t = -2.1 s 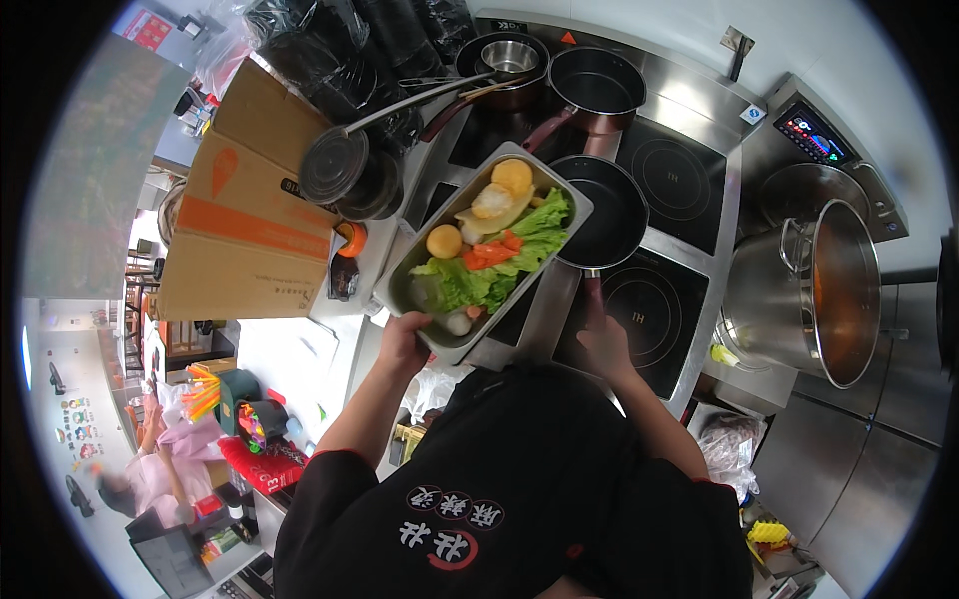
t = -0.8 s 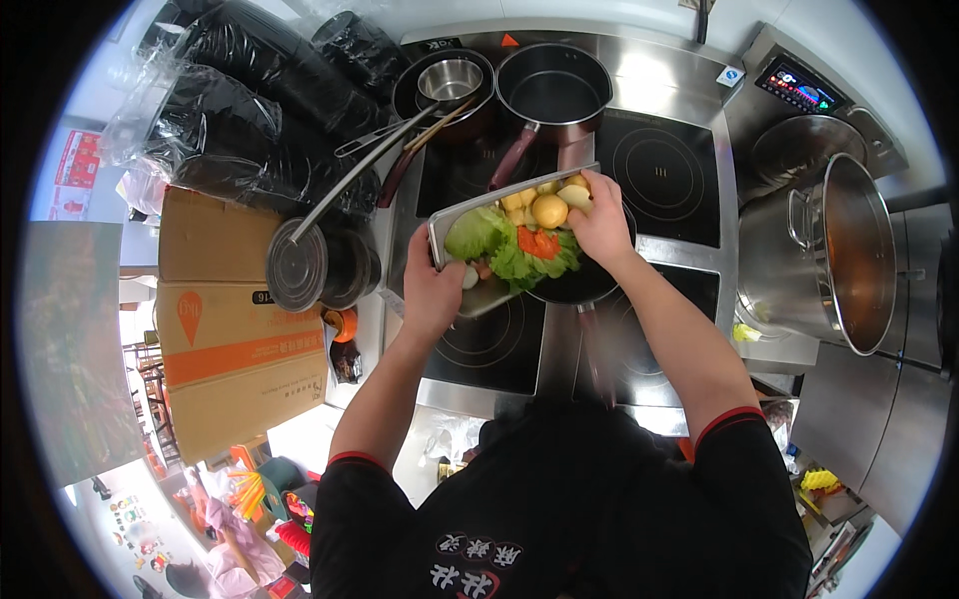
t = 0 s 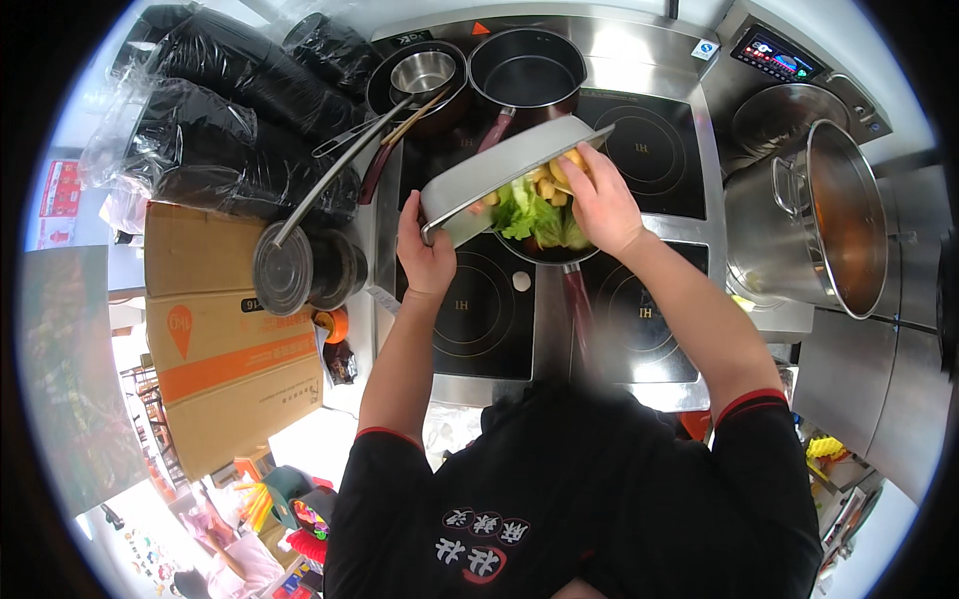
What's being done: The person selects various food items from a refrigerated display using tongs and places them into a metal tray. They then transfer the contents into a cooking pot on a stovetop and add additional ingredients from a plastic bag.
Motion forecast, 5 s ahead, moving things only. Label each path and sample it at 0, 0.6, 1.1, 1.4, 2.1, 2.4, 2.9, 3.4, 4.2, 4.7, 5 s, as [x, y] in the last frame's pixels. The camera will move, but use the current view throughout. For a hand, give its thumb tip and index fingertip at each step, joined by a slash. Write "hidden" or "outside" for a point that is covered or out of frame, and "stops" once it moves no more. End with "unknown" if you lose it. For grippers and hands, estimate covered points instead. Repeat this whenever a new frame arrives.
long steel tray: [506, 174] [502, 155] [505, 150] [499, 148] [440, 155] [397, 171] [403, 273] [448, 327] [452, 309] hidden hidden
green lettuce leaves: [532, 214] [539, 204] [555, 177] stops
small white quail egg: [521, 280] [521, 280] [521, 280] [521, 280] [521, 280] [461, 361] [486, 184] [486, 184] hidden hidden hidden
left hand: [435, 228]/[414, 192] [421, 197]/[403, 161] [416, 169]/[408, 136] [413, 180]/[399, 142] [365, 190]/[346, 152] [341, 210]/[318, 189] [351, 350]/[350, 335] [416, 382]/[417, 376] [482, 361]/[475, 362] [587, 433]/[581, 421] [613, 500]/[620, 491]
right hand: [583, 194]/[565, 159] [568, 169]/[549, 135] [469, 184]/[463, 164] [517, 214]/[514, 196] [497, 249]/[490, 237] [481, 380]/[477, 375] [550, 202]/[552, 176] [575, 247]/[574, 226] [620, 550]/[623, 551] [565, 535]/[557, 526] [545, 592]/[544, 575]

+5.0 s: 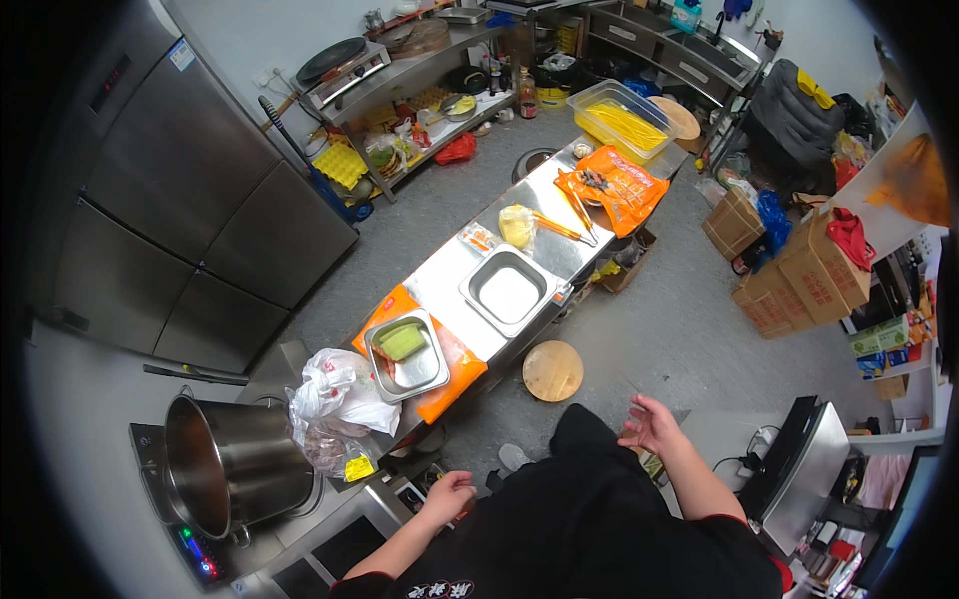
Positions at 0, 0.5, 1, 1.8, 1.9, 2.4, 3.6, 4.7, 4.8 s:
white plastic bag with red print: [345, 389] [345, 389] [345, 389] [383, 371] [380, 371] [323, 403] [361, 438] [345, 429] [358, 423]
clear bag of raw meat: hidden hidden hidden [337, 391] [335, 390] [310, 373] [331, 388] [317, 383] [317, 383]
small steel tray with green vegetable slices: [406, 355] [406, 355] [409, 357] [445, 326] [444, 326] [456, 324] stops
left hand: [474, 490]/[470, 478] [469, 439]/[473, 446] [303, 424]/[284, 425] [379, 405]/[377, 396] [373, 404]/[374, 398] [295, 428]/[298, 410] [317, 471]/[319, 467] [382, 440]/[344, 431] [400, 429]/[371, 416]
right hand: [640, 398]/[629, 403] [641, 339]/[637, 343] [450, 354]/[463, 339] [456, 342]/[465, 320] [453, 343]/[464, 315] [372, 355]/[360, 350] [362, 375]/[358, 369] [364, 356]/[362, 347] [368, 364]/[367, 356]

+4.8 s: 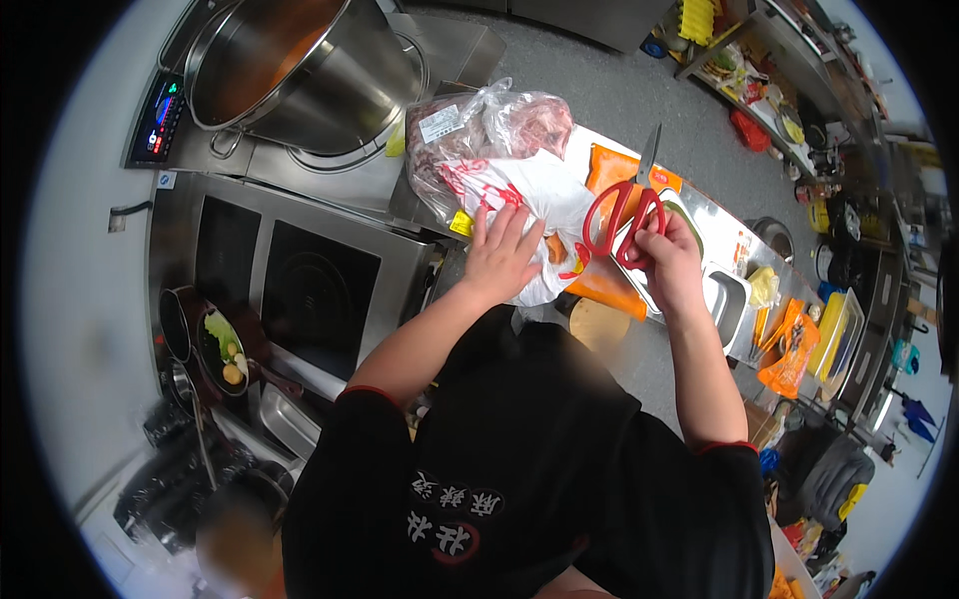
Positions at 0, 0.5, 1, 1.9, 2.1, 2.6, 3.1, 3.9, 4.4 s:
red-handled scissors: [632, 207] [693, 295] [667, 267] [261, 427] [255, 418] [251, 388] [245, 381] [244, 380] [258, 399]
white plastic bag with red print: [524, 217] [558, 227] [583, 225] hidden hidden hidden hidden hidden hidden
large pale potato slice: hidden hidden hidden [255, 359] [257, 359] [215, 357] [219, 354] [232, 349] [254, 334]
left hand: [538, 265]/[540, 227] [596, 197]/[596, 177] [580, 247]/[551, 191] [259, 427]/[265, 417] [253, 420]/[256, 406] [250, 395]/[258, 377] [245, 386]/[252, 371] [241, 378]/[248, 371] [254, 397]/[264, 391]
right hand: [641, 232]/[653, 229] [697, 322]/[708, 320] [666, 296]/[673, 289] [247, 341]/[251, 336] [250, 347]/[256, 339] [209, 338]/[208, 332] [213, 334]/[212, 330] [226, 345]/[227, 344] [235, 333]/[238, 331]

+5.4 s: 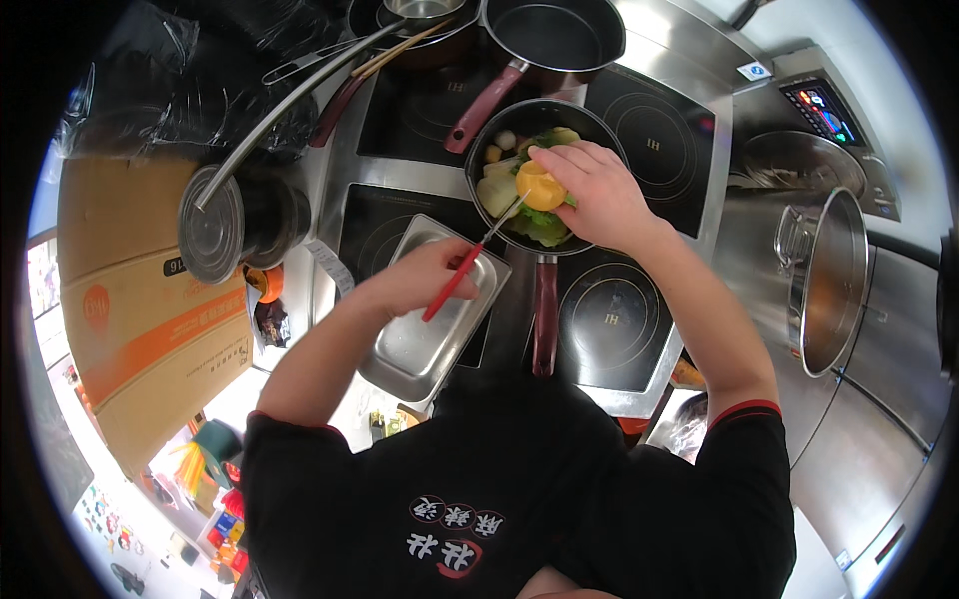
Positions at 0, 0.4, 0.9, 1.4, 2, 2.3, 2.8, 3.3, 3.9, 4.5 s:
red-handled scissors: [470, 261] [477, 257] [492, 243] [503, 283] [634, 378] [616, 462] [586, 568] hidden hidden hidden
long paper receipt: [334, 270] [334, 270] [334, 270] [334, 270] [334, 270] [334, 270] [334, 270] [331, 271] [326, 272] [321, 291]
round yellow fish cake: [541, 184] [548, 198] [532, 195] [573, 182] stops
left hand: [471, 294]/[477, 264] [479, 284]/[481, 264] [509, 253]/[503, 251] [518, 316]/[531, 288] [530, 459]/[550, 422] [482, 480]/[493, 440] [470, 469]/[465, 445] [451, 478]/[450, 468] [335, 348]/[325, 337] [329, 310]/[338, 291]
right hand: [563, 199]/[538, 154] [573, 209]/[555, 157] [565, 201]/[550, 158] [592, 253]/[606, 207] [602, 413]/[642, 368] [584, 478]/[631, 465] [585, 560]/[591, 575] [573, 564]/[565, 570] [587, 566]/[578, 570] [546, 521]/[563, 507]

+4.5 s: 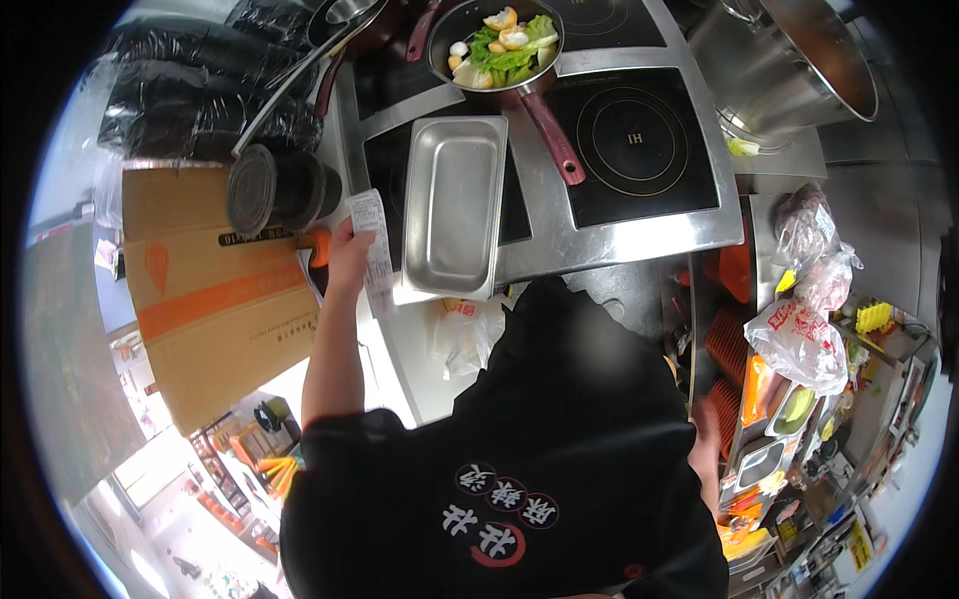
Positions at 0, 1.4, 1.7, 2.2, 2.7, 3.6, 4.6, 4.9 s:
long steel tray: [454, 205] [421, 208] [580, 244] [810, 518] outside outside outside outside
long paper receipt: [372, 247] [706, 469] [698, 546] outside outside outside outside outside
left hand: [369, 233]/[375, 216] [429, 243]/[446, 239] [556, 298]/[569, 288] [765, 538]/[761, 535] outside outside outside outside/[634, 597]
right hand: [688, 422]/[702, 399] [758, 523]/[774, 508] [718, 594]/[732, 587] outside outside outside unknown

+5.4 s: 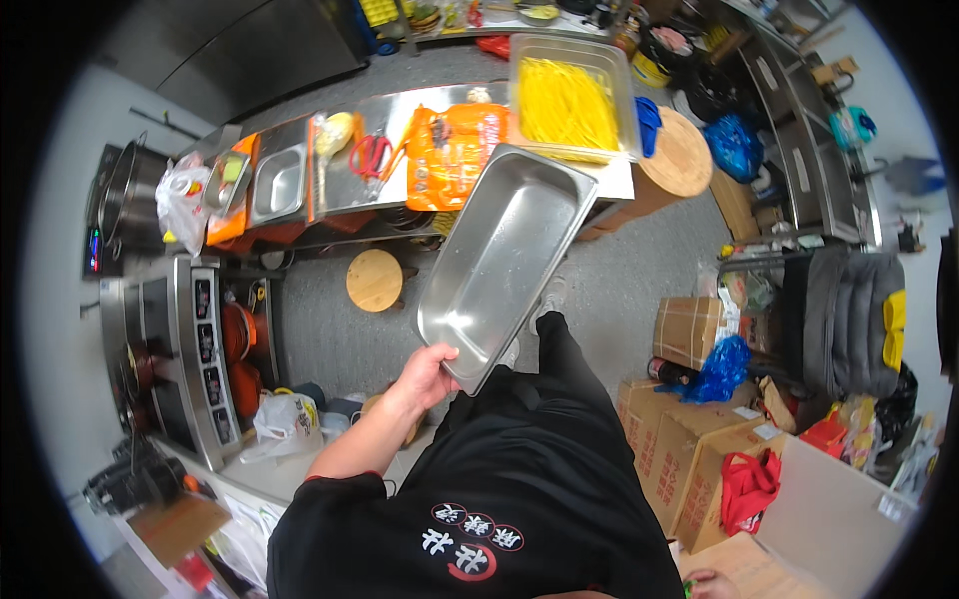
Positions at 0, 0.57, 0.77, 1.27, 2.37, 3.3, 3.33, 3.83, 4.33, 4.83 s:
long steel tray: [506, 265] [358, 359] [345, 424] [339, 449] [363, 423] outside outside outside outside outside
green clip: [689, 590] [403, 305] [257, 456] [290, 588] hidden hidden hidden hidden hidden hidden
orange tongs: [399, 154] [399, 154] hidden hidden [416, 150] [423, 342] [426, 347] [544, 560] outside outside
left hand: [453, 349]/[468, 341] [399, 418]/[394, 404] [392, 455]/[386, 442] [368, 464]/[364, 457] [430, 466]/[435, 445] [596, 594]/[586, 583] [603, 597]/[597, 586] outside outside outside
right hand: [682, 585]/[676, 581] [418, 305]/[412, 291] [271, 449]/[271, 438] [289, 581]/[280, 562] [392, 177]/[395, 183] [457, 341]/[444, 342] [464, 352]/[451, 354] [554, 541]/[549, 546] outside outside

